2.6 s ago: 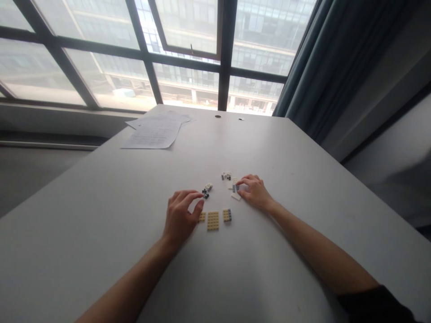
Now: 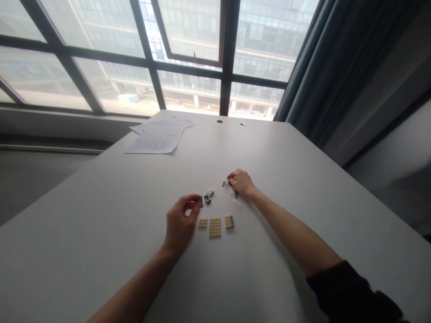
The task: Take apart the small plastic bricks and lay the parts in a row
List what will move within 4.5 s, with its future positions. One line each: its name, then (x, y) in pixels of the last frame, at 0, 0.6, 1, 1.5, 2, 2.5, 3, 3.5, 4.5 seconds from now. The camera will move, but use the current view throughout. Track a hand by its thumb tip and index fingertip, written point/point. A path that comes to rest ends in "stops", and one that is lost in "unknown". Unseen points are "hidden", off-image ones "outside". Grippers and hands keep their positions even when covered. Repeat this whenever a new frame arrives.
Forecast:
gray brick bunch: (201, 201) (206, 204) (232, 214) (240, 220) stops
white brick bunch: (229, 180) (232, 185) (247, 211) (251, 218) (250, 221) (246, 222) stops
left hand: (201, 204)/(197, 199) (205, 207)/(205, 206) (231, 216)/(235, 212) (242, 217)/(244, 218) (215, 212)/(215, 210) (206, 216)/(208, 215) stops
right hand: (230, 179)/(227, 179) (236, 186)/(232, 186) (250, 212)/(248, 205) (254, 217)/(250, 216) (253, 223)/(248, 213) (248, 227)/(249, 226) (241, 227)/(242, 214) (245, 227)/(244, 214) (242, 225)/(242, 215)

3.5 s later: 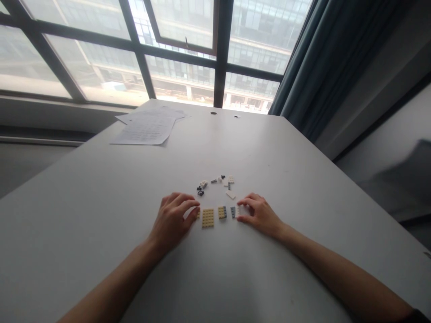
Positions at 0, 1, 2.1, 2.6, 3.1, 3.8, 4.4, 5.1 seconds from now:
small gray brick: (229, 188) (229, 188) (229, 184) (230, 208) stops
long white tile: (230, 196) (230, 196) (230, 196) (230, 196) (230, 196) (230, 196) (230, 196) (239, 190)
left hand: (197, 207)/(199, 207) (197, 209)/(199, 208) (197, 208)/(199, 209) (197, 208)/(200, 209) (197, 209)/(199, 209) (197, 209)/(200, 209) (197, 208)/(200, 209) (208, 189)/(207, 181)
right hand: (237, 218)/(237, 206) (235, 216)/(234, 207) (231, 186)/(228, 182) (233, 214)/(228, 207) (233, 217)/(229, 208) (238, 216)/(235, 206) (239, 203)/(233, 193) (243, 194)/(241, 189)

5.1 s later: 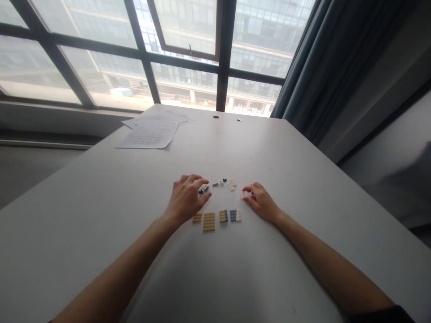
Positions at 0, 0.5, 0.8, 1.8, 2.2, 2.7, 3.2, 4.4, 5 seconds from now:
long white tile: (241, 194) (243, 191) (243, 192) (240, 232) (240, 229) stops
flat white tile: (231, 188) (231, 188) (232, 187) (235, 232) stops
cream studded brick: (233, 183) (233, 183) (233, 183) (233, 183) (233, 183) (233, 183) (237, 187) (242, 214) (242, 215)
left hand: (210, 193)/(209, 184) (234, 188)/(230, 188) (229, 188)/(230, 189) (236, 254)/(238, 244) (235, 253)/(238, 238) (212, 219)/(216, 211) (182, 197)/(183, 194) stops
right hand: (245, 197)/(243, 193) (247, 193)/(245, 189) (245, 195)/(244, 191) (247, 240)/(243, 236) (246, 239)/(240, 232) (250, 206)/(244, 195) (241, 190)/(236, 188) (246, 216)/(241, 211) (246, 216)/(240, 210)

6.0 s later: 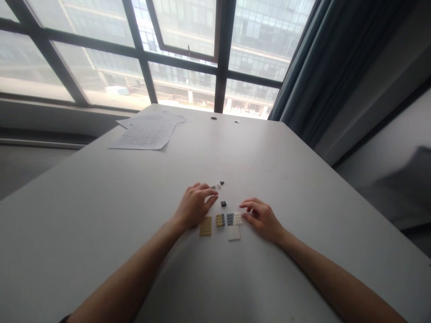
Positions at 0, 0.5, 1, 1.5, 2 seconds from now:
left hand: (217, 195)/(218, 196) (184, 197)/(186, 197) (185, 198)/(186, 199) (189, 201)/(191, 199) (190, 200)/(192, 197)
right hand: (245, 215)/(240, 208) (228, 202)/(223, 204) (235, 208)/(228, 209) (231, 190)/(226, 185) (225, 183)/(220, 179)

